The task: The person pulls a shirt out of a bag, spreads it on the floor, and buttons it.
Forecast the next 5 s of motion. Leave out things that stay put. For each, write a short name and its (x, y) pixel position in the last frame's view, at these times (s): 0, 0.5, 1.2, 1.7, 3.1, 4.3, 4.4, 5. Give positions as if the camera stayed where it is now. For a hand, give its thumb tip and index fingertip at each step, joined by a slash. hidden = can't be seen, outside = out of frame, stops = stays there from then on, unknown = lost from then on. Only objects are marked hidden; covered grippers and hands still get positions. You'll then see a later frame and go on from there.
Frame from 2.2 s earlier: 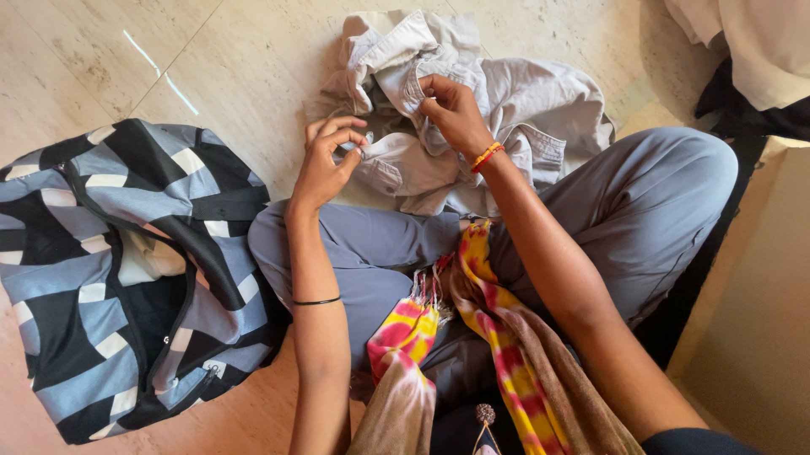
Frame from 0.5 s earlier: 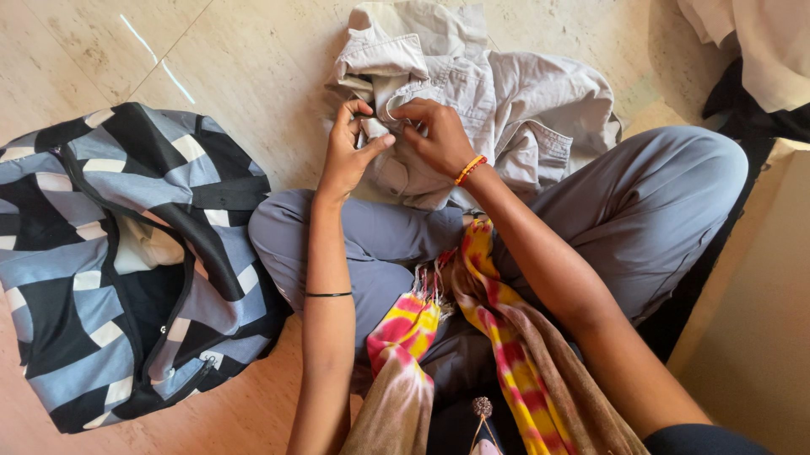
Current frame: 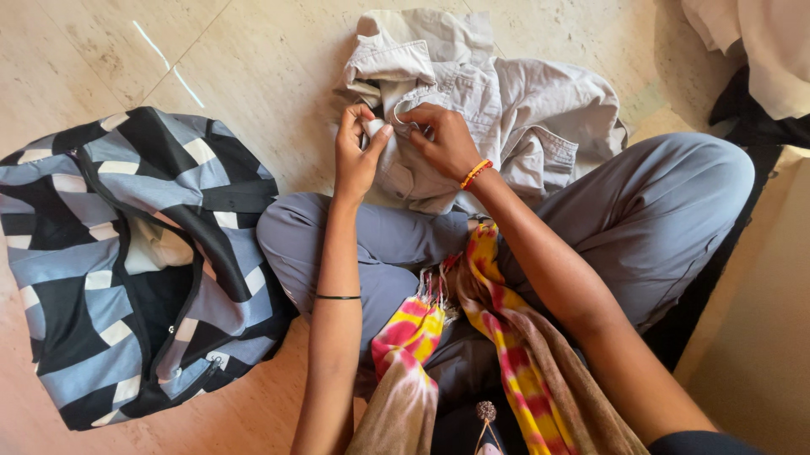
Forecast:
left hand: (389, 128)/(374, 116) (386, 124)/(374, 117) (388, 122)/(382, 114) (386, 121)/(380, 114) (382, 118)/(374, 113) (392, 128)/(381, 133) (393, 128)/(381, 134) (398, 119)/(392, 126)
right hand: (415, 133)/(399, 115) (412, 137)/(398, 118) (415, 129)/(401, 110) (414, 132)/(399, 111) (405, 131)/(397, 116) (406, 129)/(410, 128) (408, 129)/(412, 128) (402, 126)/(410, 122)

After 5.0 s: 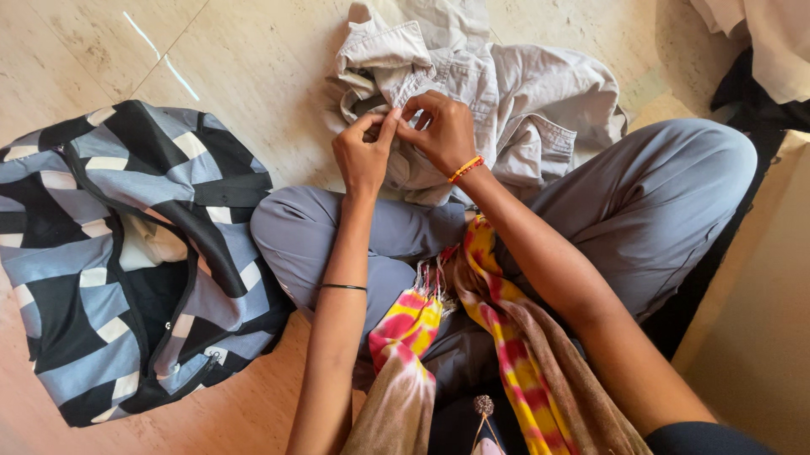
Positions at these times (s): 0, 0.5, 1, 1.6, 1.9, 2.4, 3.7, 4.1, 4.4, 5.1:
left hand: (395, 113)/(388, 120) (391, 113)/(391, 120) (388, 115)/(388, 122) (387, 115)/(386, 121) (391, 116)/(388, 122) (395, 119)/(394, 122) (394, 114)/(392, 122) (396, 116)/(392, 122) (399, 120)/(393, 125) (376, 111)/(377, 112)
right hand: (399, 119)/(407, 115) (397, 126)/(401, 113) (396, 123)/(400, 109) (398, 116)/(401, 110) (401, 113)/(406, 112) (410, 108)/(417, 116) (406, 107)/(414, 115) (407, 107)/(414, 116) (407, 107)/(415, 115) (427, 78)/(425, 76)

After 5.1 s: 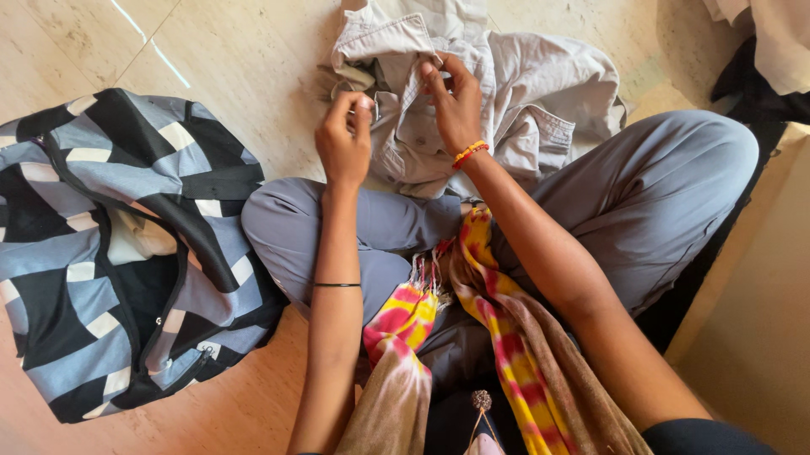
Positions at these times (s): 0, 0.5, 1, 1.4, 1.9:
left hand: (372, 101)/(373, 102) (371, 122)/(363, 110) (363, 132)/(353, 120) (369, 129)/(358, 126) (382, 111)/(380, 107)
right hand: (425, 67)/(422, 65) (429, 57)/(426, 57) (444, 54)/(440, 57) (409, 77)/(407, 81) (397, 88)/(395, 91)

